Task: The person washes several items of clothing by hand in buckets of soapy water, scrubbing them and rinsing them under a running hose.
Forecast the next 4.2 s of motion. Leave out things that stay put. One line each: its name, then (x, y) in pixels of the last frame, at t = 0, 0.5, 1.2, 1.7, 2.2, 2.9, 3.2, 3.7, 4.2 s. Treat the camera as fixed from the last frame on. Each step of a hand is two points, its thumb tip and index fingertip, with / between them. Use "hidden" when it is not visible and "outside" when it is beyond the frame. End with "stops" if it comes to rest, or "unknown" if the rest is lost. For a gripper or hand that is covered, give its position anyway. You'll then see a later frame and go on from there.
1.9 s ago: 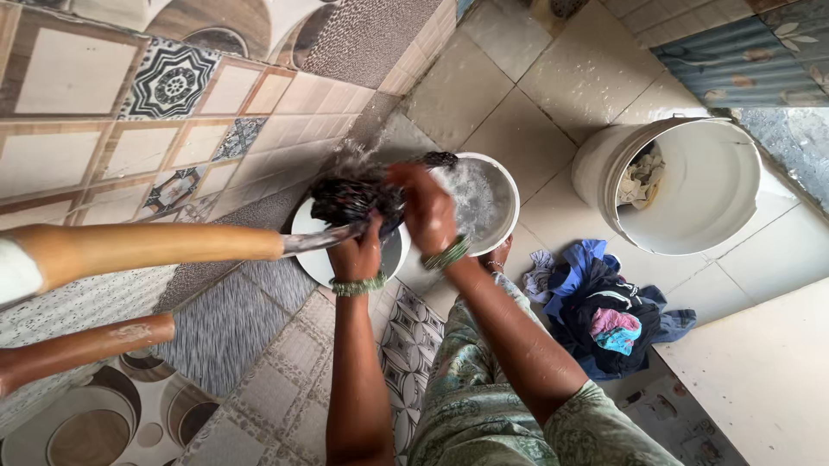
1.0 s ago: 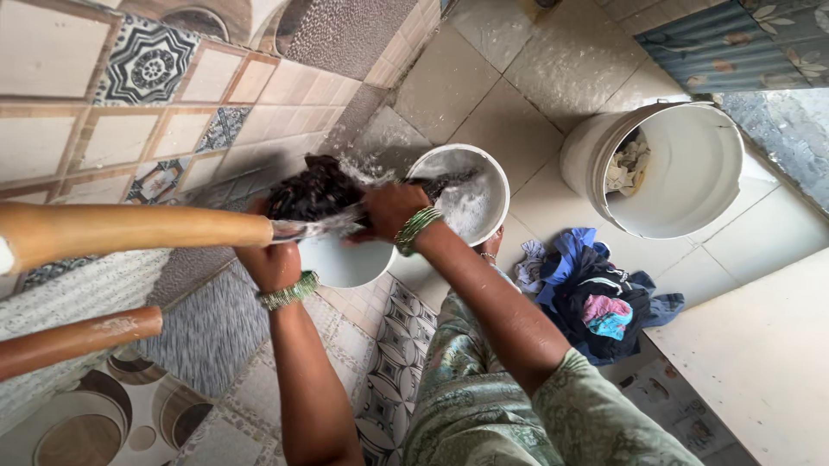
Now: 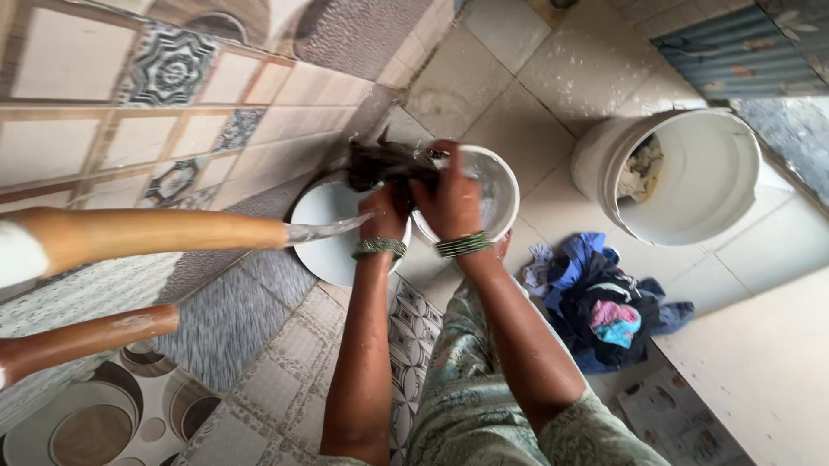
dark floral and navy clothes: (391, 166) (423, 173) (389, 139) (404, 165) (421, 151) (426, 166) (431, 178) (409, 187) (360, 203)
left hand: (402, 191)/(397, 192) (417, 213)/(416, 198) (374, 205)/(369, 181) (387, 195)/(382, 181) (342, 205)/(333, 189) (377, 212)/(382, 194) (393, 185)/(397, 170) (410, 241)/(423, 214) (318, 232)/(329, 222)
right hand: (411, 182)/(428, 153) (486, 168)/(491, 164) (380, 183)/(363, 150) (406, 181)/(392, 159) (369, 208)/(377, 188) (376, 218)/(367, 190) (403, 234)/(395, 210) (429, 155)/(408, 147) (400, 169)/(392, 169)

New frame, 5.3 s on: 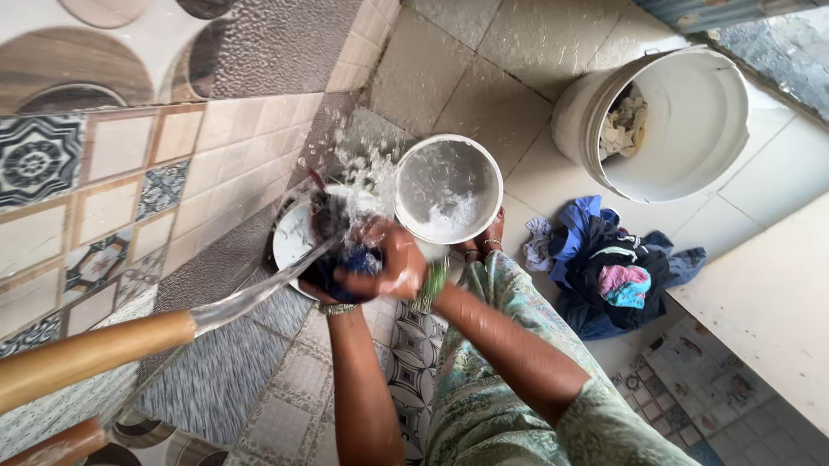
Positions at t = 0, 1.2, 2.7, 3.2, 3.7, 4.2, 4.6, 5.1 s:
dark floral and navy clothes: (343, 252) (647, 318) (637, 320) stops
pinkish-brown and blue clothes: hidden (601, 107) hidden (620, 157) (704, 165) (447, 197) (451, 209) (461, 213)
left hand: (339, 254)/(345, 232) (518, 244)/(512, 242) (483, 242)/(479, 244) (489, 247)/(487, 248) (493, 239)/(494, 239) (428, 225)/(416, 222) (435, 207)/(414, 200) (425, 191)/(418, 184)
right hand: (352, 282)/(356, 250) (676, 354)/(655, 330) (631, 197)/(632, 180) (592, 164)/(621, 147) (677, 227)/(671, 206) (474, 217)/(477, 207) (458, 214)/(460, 213) (459, 283)/(453, 276)

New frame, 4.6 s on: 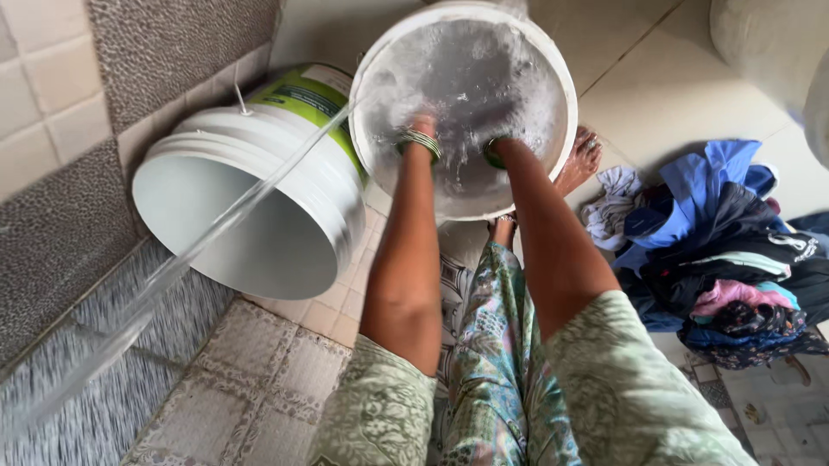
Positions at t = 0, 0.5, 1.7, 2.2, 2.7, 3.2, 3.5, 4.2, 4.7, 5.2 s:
pinkish-brown and blue clothes: (460, 119) (471, 153) (471, 171) (467, 169) (437, 164) (485, 153) (483, 143) (495, 154) hidden hidden
left hand: (439, 95)/(404, 80) (419, 67)/(408, 49) (388, 196)/(391, 185) (422, 198)/(426, 206) (379, 211)/(389, 189) (473, 184)/(459, 198) (438, 176)/(425, 151) (403, 167)/(409, 137) (53, 293)/(33, 251) outside
right hand: (478, 120)/(482, 116) (455, 298)/(446, 276) (444, 263)/(434, 247) (501, 233)/(494, 227) (489, 186)/(483, 175) (479, 239)/(485, 212) (485, 194)/(485, 176) (462, 222)/(461, 228) unknown

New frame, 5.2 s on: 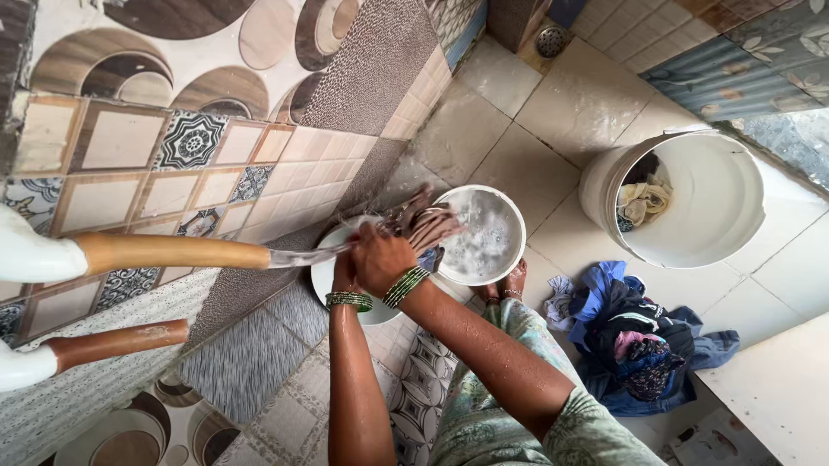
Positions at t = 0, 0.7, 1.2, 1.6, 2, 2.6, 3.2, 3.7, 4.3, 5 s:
pinkish-brown and blue clothes: (417, 227) (430, 239) (397, 242) (383, 212) (435, 231) (424, 215) (408, 219) (431, 233) (407, 279) (553, 358)
left hand: (365, 238)/(369, 225) (401, 240)/(399, 227) (359, 239)/(353, 239) (370, 255)/(358, 241) (397, 251)/(381, 228) (392, 249)/(391, 239) (397, 265)/(361, 241) (418, 240)/(385, 212) (393, 285)/(399, 256) (531, 308)/(526, 312)
right hand: (359, 260)/(363, 249) (470, 253)/(475, 248) (389, 288)/(393, 222) (368, 255)/(368, 220) (442, 269)/(453, 221) (406, 281)/(414, 225) (364, 251)/(353, 225) (469, 206)/(452, 203) (410, 287)/(420, 272) (569, 359)/(579, 358)

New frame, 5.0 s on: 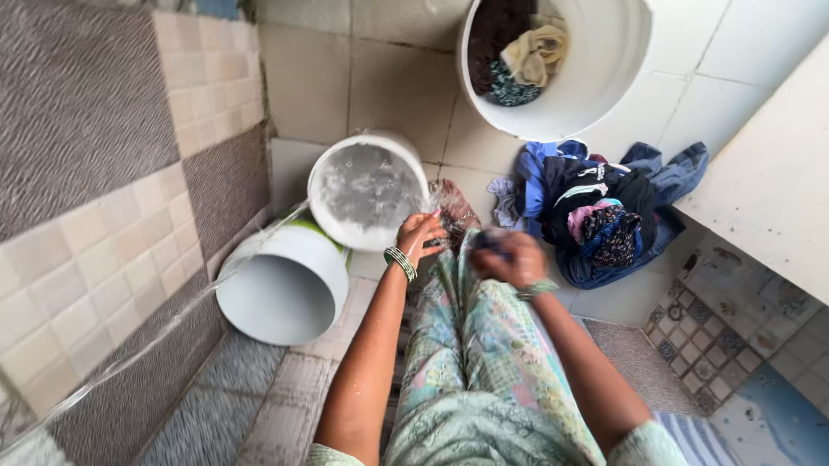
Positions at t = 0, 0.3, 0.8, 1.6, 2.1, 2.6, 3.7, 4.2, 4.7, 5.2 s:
pinkish-brown and blue clothes: (492, 249) (612, 243) (498, 201) stops
green and white patterned cloth: (510, 85) (510, 85) (510, 85) (547, 90) (495, 206) (361, 202) (327, 218) (351, 189) (360, 200) (361, 209)
cream cloth: (535, 54) (535, 54) (535, 54) hidden hidden (393, 168) (379, 180) (384, 183) (391, 190) hidden
left hand: (436, 220)/(437, 224) (450, 210)/(445, 214) (447, 212)/(437, 214) (402, 225)/(403, 228) (397, 210)/(415, 199) (364, 194)/(354, 200) (309, 288)/(308, 272) (361, 249)/(362, 227) (357, 223)/(357, 221) (323, 245)/(323, 252)
right hand: (490, 259)/(500, 252) (650, 234)/(636, 238) (649, 230)/(732, 230) (548, 104)/(560, 71) (511, 233)/(482, 200) (383, 193)/(384, 169) (382, 194)/(389, 187) (394, 188)/(393, 186) (376, 213)/(382, 211) (415, 211)/(426, 192)

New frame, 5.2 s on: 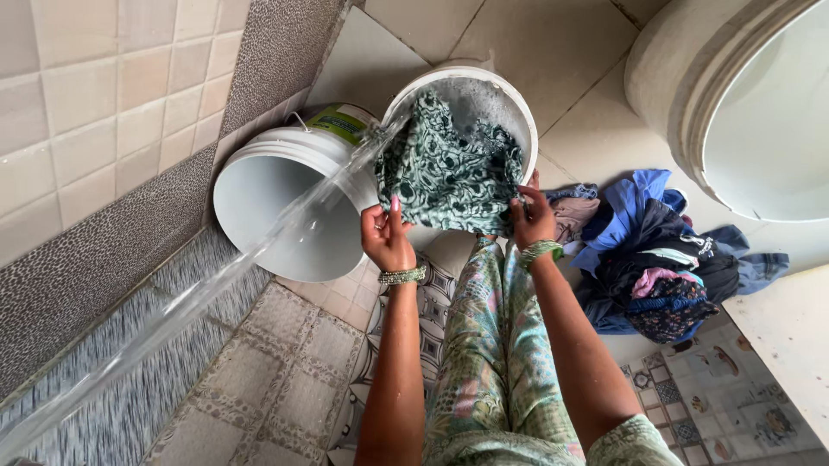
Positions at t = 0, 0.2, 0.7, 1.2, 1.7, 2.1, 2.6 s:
green and white patterned cloth: (449, 175) (444, 188) (452, 190) (453, 216) (442, 199) (463, 169) (492, 183)
left hand: (393, 203)/(386, 210) (379, 228)/(376, 230) (434, 205)/(440, 197) (446, 223)/(431, 211) (385, 190)/(387, 190) (477, 253)/(461, 222) (464, 244)/(459, 229)
right hand: (510, 205)/(529, 187) (503, 211)/(511, 194) (429, 283)/(426, 264) (456, 320)/(442, 309) (455, 291)/(447, 252) (486, 200)/(470, 210) (547, 208)/(522, 199)

